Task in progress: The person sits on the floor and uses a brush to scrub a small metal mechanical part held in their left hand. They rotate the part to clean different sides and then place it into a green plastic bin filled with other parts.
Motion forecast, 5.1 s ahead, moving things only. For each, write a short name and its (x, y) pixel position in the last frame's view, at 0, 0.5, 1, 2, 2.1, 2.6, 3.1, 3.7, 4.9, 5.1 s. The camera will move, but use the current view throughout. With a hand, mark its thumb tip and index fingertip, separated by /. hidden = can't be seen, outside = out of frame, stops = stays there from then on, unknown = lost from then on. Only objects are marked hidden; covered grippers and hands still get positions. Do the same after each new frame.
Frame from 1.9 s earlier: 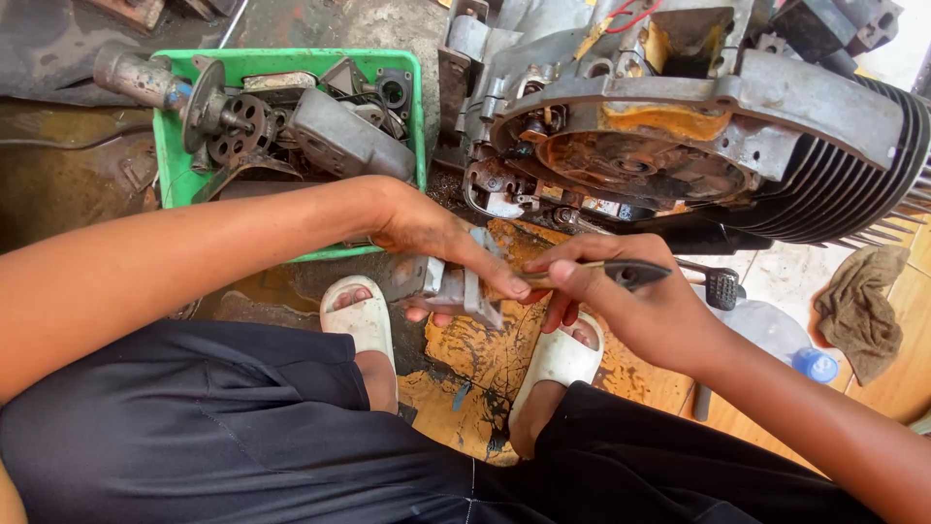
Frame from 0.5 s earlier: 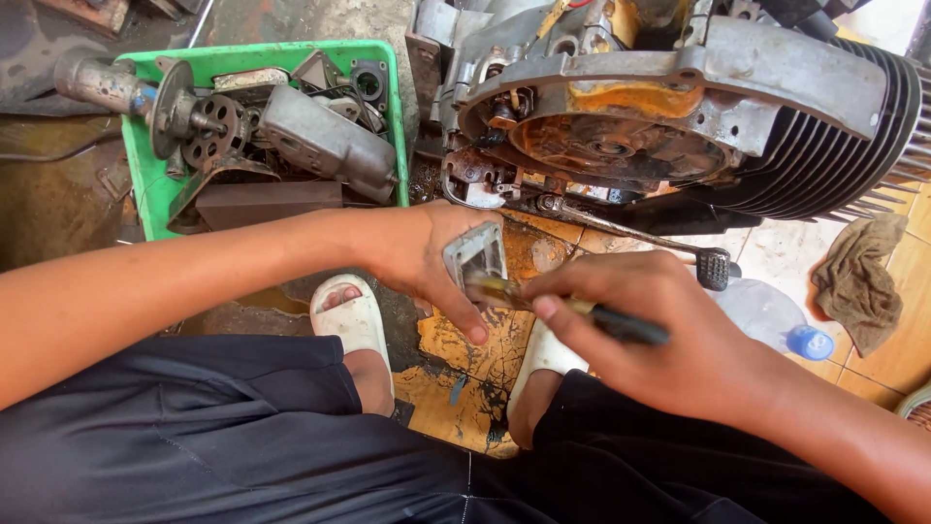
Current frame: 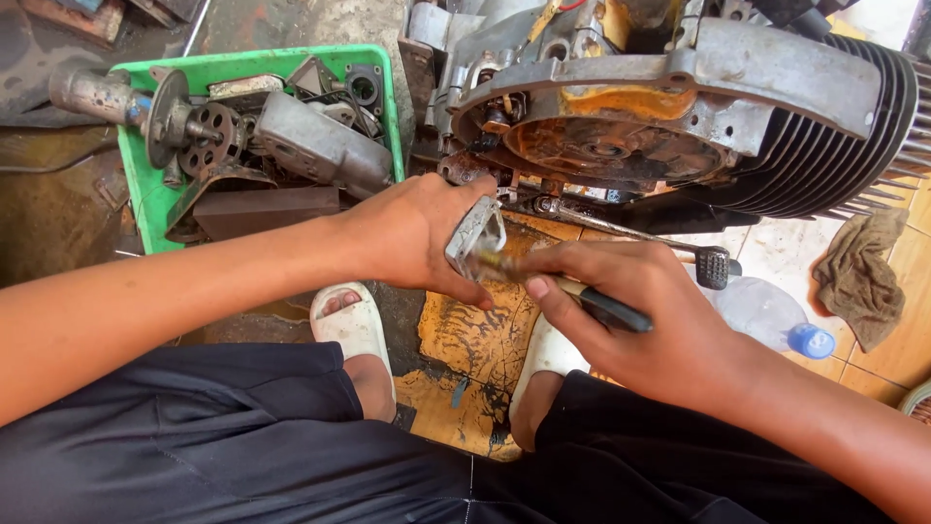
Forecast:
small flanged aluminum intake manifold: (476, 236) (466, 219) (465, 230) (467, 229) (464, 228) (462, 208) (458, 224) (453, 219) (453, 224) (448, 216)
paintbrush with black-tipped wooden handle: (559, 284) (543, 286) (550, 277) (561, 272) (560, 252) (566, 242) (572, 241) (552, 260) (580, 256) (581, 270)
left hand: (487, 315)/(490, 213) (482, 294)/(481, 203) (477, 309)/(474, 248) (492, 309)/(480, 229) (486, 295)/(480, 216) (478, 284)/(485, 215) (469, 284)/(486, 213) (462, 287)/(473, 240) (465, 286)/(467, 227) (466, 260)/(467, 221)
right hand: (527, 289)/(510, 268) (523, 300)/(503, 274) (529, 276)/(516, 274) (544, 260)/(518, 267) (553, 250)/(535, 248) (550, 245)/(532, 224) (575, 226)/(552, 232) (553, 256)/(527, 248) (566, 245)/(552, 261) (563, 260)/(546, 267)

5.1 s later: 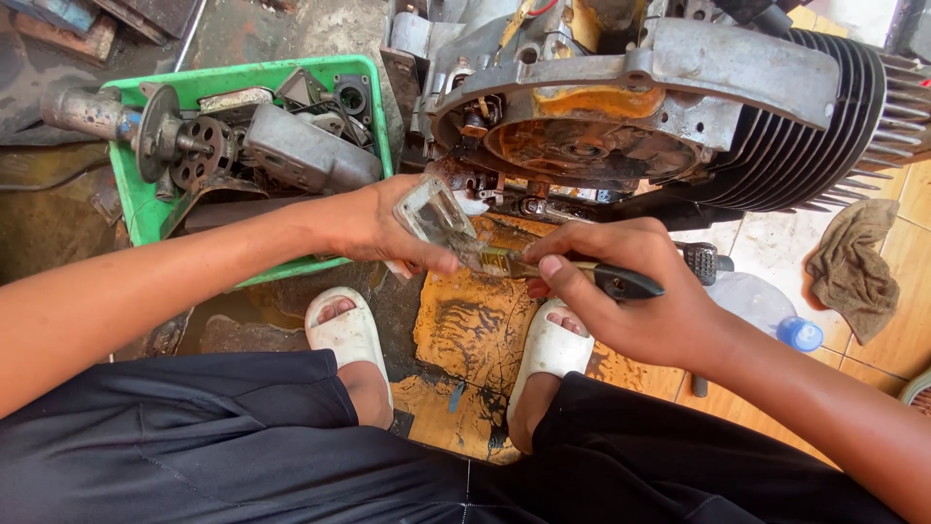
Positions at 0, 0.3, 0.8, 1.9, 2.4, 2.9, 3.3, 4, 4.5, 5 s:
small flanged aluminum intake manifold: (433, 221) (419, 223) (411, 240) (432, 237) (432, 241) (432, 233) (433, 234) (443, 233) stops
paintbrush with black-tipped wooden handle: (559, 269) (556, 260) (518, 266) (519, 265) (527, 265) (519, 262) (550, 262) (541, 270) (539, 285) (527, 284)
left hand: (451, 263)/(453, 225) (426, 150)/(432, 143) (434, 147)/(443, 160) (467, 190)/(470, 183) (466, 180)/(480, 257) (455, 164)/(459, 185) (453, 164)/(474, 227) (480, 207)/(482, 202) (467, 196)/(471, 181) (478, 193)/(467, 200)
right hand: (540, 260)/(525, 268) (543, 250)/(518, 255) (514, 291)/(491, 251) (509, 269)/(487, 257) (515, 268)/(497, 256) (510, 281)/(485, 250) (538, 246)/(515, 260) (517, 267)/(507, 261) (519, 290)/(508, 285) (508, 294)/(494, 282)

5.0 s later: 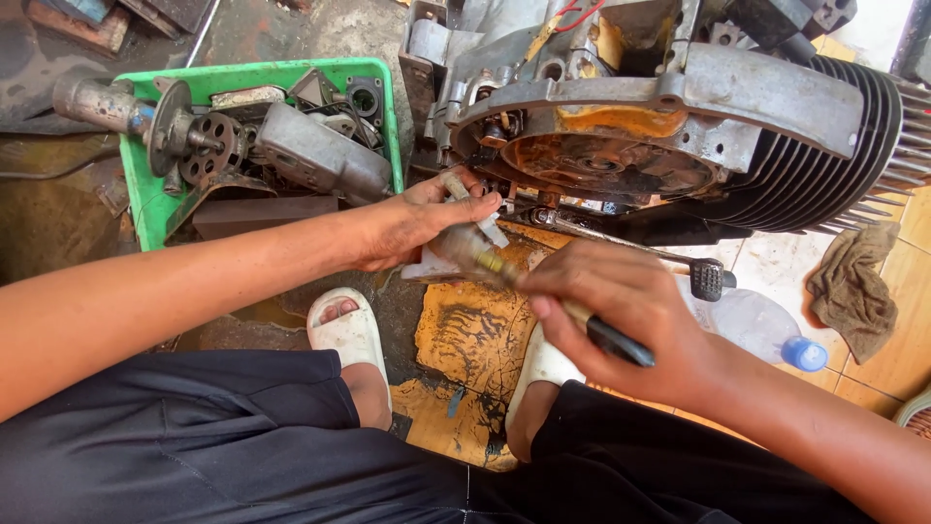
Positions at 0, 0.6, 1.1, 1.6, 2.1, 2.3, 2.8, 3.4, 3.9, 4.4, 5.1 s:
small flanged aluminum intake manifold: (454, 242) (455, 235) (460, 257) (458, 249) (465, 243) (466, 241) (461, 232) (454, 222) (450, 224) (449, 226) (428, 239)
paintbrush with black-tipped wooden handle: (545, 295) (544, 279) (530, 304) (550, 303) (539, 319) (533, 326) (557, 324) (540, 341) (532, 360) (581, 285) (593, 495)
left hand: (494, 201)/(480, 206) (497, 187)/(456, 190) (499, 211)/(446, 217) (488, 202)/(470, 223) (495, 194)/(457, 218) (491, 185)/(465, 213) (480, 178)/(443, 205) (465, 145)/(463, 200) (453, 147)/(460, 146) (448, 144)/(474, 190) (321, 154)/(461, 128)
right hand: (526, 305)/(512, 292) (536, 292)/(516, 266) (515, 317)/(501, 289) (536, 322)/(532, 308) (526, 335)/(507, 315) (522, 347)/(503, 326) (542, 331)/(525, 322) (526, 355)/(520, 327) (528, 391)/(519, 360) (589, 270)/(559, 277) (556, 518)/(519, 436)

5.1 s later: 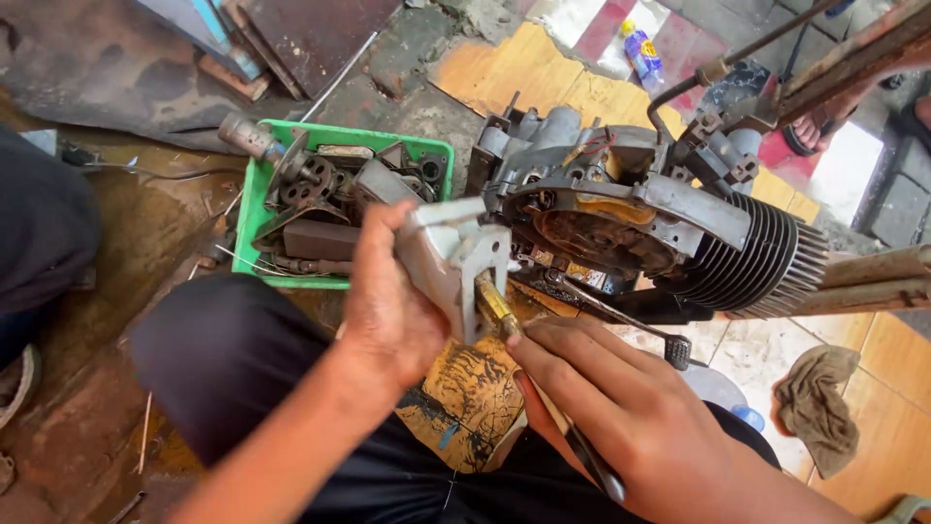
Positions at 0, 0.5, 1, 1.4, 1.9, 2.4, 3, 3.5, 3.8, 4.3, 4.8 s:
small flanged aluminum intake manifold: (451, 265) (451, 286) (427, 291) (440, 295) (445, 295) (443, 297) (450, 302) (446, 298) (437, 297) (444, 302) (449, 300)
paintbrush with black-tipped wooden handle: (541, 381) (507, 360) (489, 366) (509, 365) (491, 352) (519, 368) (514, 359) (511, 357) (510, 366) (510, 334) (528, 340)
left hand: (400, 205)/(478, 202) (411, 257)/(466, 238) (381, 274)/(435, 245) (396, 275)/(449, 248) (405, 275)/(457, 248) (406, 275)/(458, 254) (412, 277)/(465, 259) (400, 273)/(455, 254) (397, 274)/(448, 253) (411, 272)/(465, 259) (412, 266)/(461, 263)
right hand: (522, 396)/(506, 350) (487, 360)/(483, 337) (473, 377)/(469, 347) (494, 372)/(487, 345) (492, 397)/(482, 361) (504, 371)/(502, 350) (501, 366)/(493, 342) (494, 360)/(491, 337) (498, 369)/(495, 350) (500, 351)/(493, 324) (520, 348)/(515, 332)

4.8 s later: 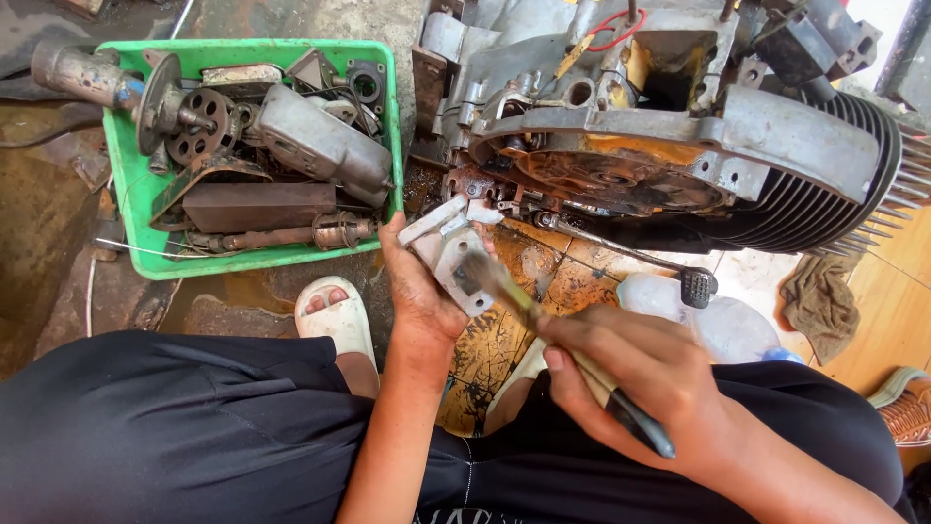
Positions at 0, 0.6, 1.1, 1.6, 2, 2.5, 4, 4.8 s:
small flanged aluminum intake manifold: (449, 253) (445, 246) (439, 252) (445, 260) (456, 262) (472, 255) (461, 235) (457, 229)
paintbrush with black-tipped wooden handle: (561, 346) (553, 350) (562, 341) (565, 350) (566, 357) (594, 344) (550, 331) (514, 324)
left hand: (399, 212)/(461, 206) (380, 198)/(446, 194) (375, 200)/(461, 193) (400, 215)/(490, 202) (411, 215)/(511, 210) (434, 207)/(508, 211) (392, 192)/(483, 195) (395, 197)/(470, 194)
right hand: (551, 359)/(543, 335) (541, 363)/(532, 336) (548, 356)/(541, 323) (561, 373)/(544, 339) (559, 378)/(537, 345) (582, 352)/(573, 323) (537, 356)/(529, 320) (523, 367)/(500, 329)

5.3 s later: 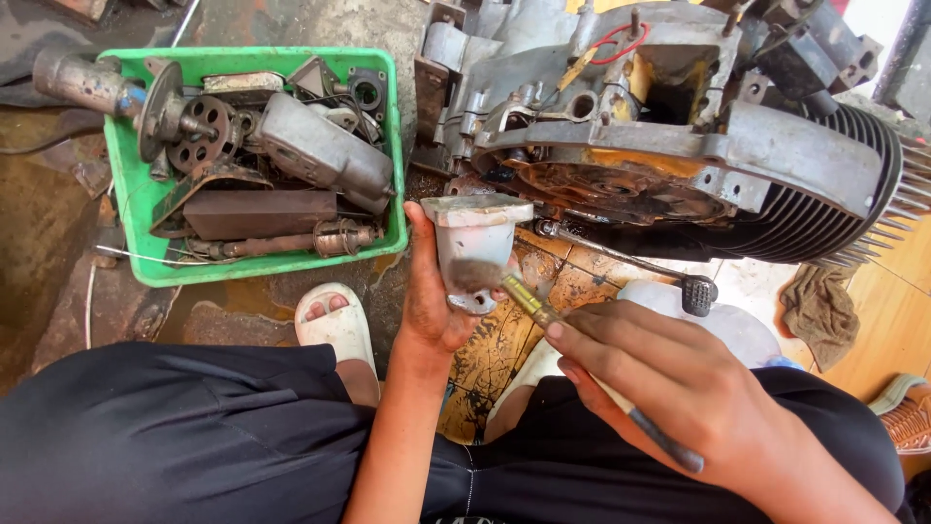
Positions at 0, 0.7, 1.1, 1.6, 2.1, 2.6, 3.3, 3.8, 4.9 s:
small flanged aluminum intake manifold: (474, 245) (461, 245) (473, 248) (462, 247) (451, 243) (462, 246) (441, 250) (439, 253) (463, 246)
paintbrush with black-tipped wooden handle: (573, 357) (598, 337) (565, 318) (580, 325) (600, 380) (574, 370) (606, 348) (576, 344) (573, 337)
left hand: (410, 212)/(495, 224) (406, 207)/(486, 217) (417, 204)/(492, 231) (408, 206)/(464, 219) (385, 222)/(480, 210) (386, 225)/(484, 216) (389, 233)/(474, 212) (415, 252)/(473, 200) (430, 219)/(483, 214)
right hand: (569, 370)/(551, 336) (587, 357)/(578, 323) (561, 354)/(540, 301) (573, 351)/(564, 320) (601, 396)/(575, 374) (555, 364)/(539, 352) (585, 338)/(585, 336) (557, 356)/(548, 331) (550, 345)/(546, 316)

